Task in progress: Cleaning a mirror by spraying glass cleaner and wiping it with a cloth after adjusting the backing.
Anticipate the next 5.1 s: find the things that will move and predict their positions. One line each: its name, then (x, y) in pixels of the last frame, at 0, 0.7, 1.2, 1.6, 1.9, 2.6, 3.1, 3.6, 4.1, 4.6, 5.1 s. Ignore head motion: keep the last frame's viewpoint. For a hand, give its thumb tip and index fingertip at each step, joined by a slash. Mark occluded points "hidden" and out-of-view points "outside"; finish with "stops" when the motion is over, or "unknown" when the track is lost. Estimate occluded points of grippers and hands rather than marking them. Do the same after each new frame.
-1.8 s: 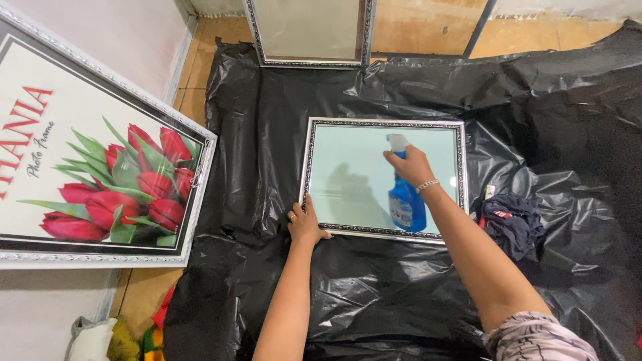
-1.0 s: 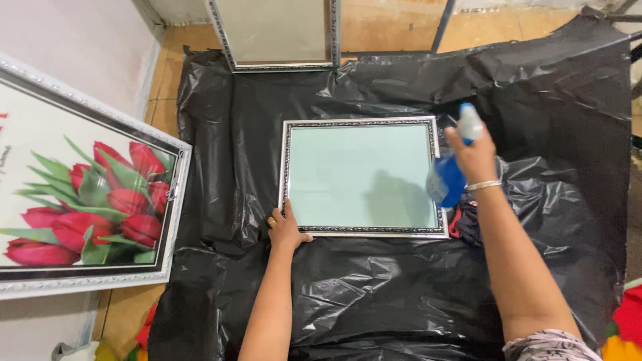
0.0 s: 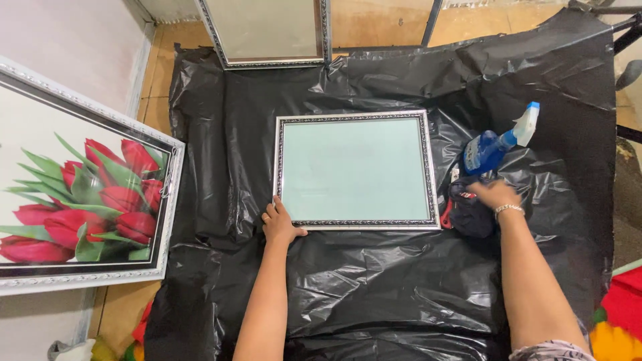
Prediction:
dark navy cloth: (473, 209) (392, 187) (333, 202) (331, 206) (395, 207) (412, 207) (343, 205) (306, 199) (402, 183) (390, 179) (306, 182)
left hand: (306, 233)/(274, 198) (297, 213)/(275, 200) (284, 218)/(277, 203) (282, 219)/(275, 201) (280, 216)/(274, 201) (283, 215)/(275, 202) (282, 213)/(277, 202) (281, 214)/(277, 202) (284, 213)/(277, 204) stops
right hand: (471, 188)/(488, 191) (397, 188)/(388, 179) (316, 209)/(318, 197) (320, 220)/(321, 214) (396, 214)/(393, 211) (417, 212)/(414, 211) (337, 217)/(337, 212) (296, 216)/(295, 207) (400, 185)/(402, 177) (385, 179)/(393, 173) (290, 190)/(290, 173)

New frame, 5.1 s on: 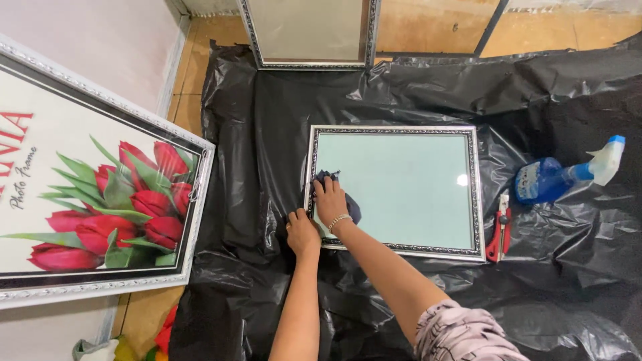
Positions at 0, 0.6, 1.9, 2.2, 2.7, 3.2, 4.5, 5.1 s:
dark navy cloth: (335, 195) (428, 184) (347, 173) (419, 171) (434, 160) (343, 162) (443, 163) (347, 159)
right hand: (315, 199)/(316, 182) (425, 180)/(422, 168) (339, 173)/(337, 164) (417, 166)/(413, 155) (428, 159)/(433, 149) (323, 164)/(320, 150) (451, 145)/(457, 145) (344, 148)/(349, 142)

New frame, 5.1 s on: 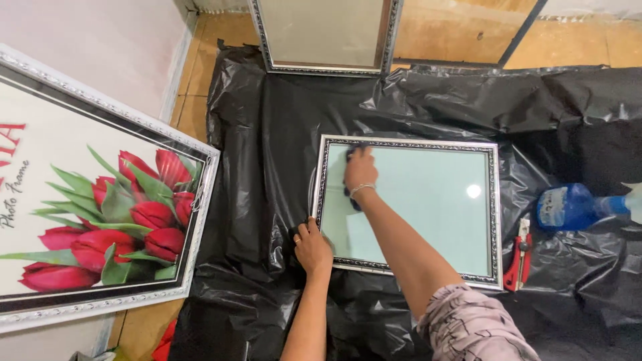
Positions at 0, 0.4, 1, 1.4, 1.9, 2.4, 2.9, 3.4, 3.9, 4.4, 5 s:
dark navy cloth: (354, 170) (350, 167) (459, 180) (462, 188) (471, 243) (478, 275) (387, 254) (344, 249) (346, 211) (348, 167) (357, 231)
right hand: (351, 159)/(357, 153) (344, 166)/(341, 152) (459, 172)/(464, 159) (462, 175)/(476, 164) (464, 229)/(478, 226) (464, 271)/(469, 262) (377, 260)/(380, 252) (334, 257)/(332, 253) (337, 206)/(333, 204) (347, 162)/(338, 152) (360, 233)/(345, 224)

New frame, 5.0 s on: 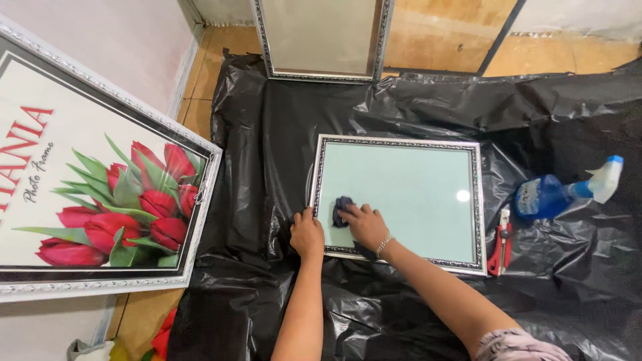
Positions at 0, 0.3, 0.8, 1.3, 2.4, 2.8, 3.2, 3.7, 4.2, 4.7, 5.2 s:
dark navy cloth: (351, 220) (357, 242) (364, 178) (372, 175) (387, 200) (393, 170) (393, 204) (405, 246) (408, 181) (410, 182) (422, 241)
right hand: (353, 221)/(340, 214) (356, 246)/(352, 244) (359, 172)/(354, 166) (371, 170)/(365, 160) (380, 193)/(376, 189) (389, 156)/(383, 152) (385, 196)/(381, 189) (396, 245)/(395, 242) (403, 169)/(400, 163) (399, 173)/(403, 165) (422, 259)/(411, 237)

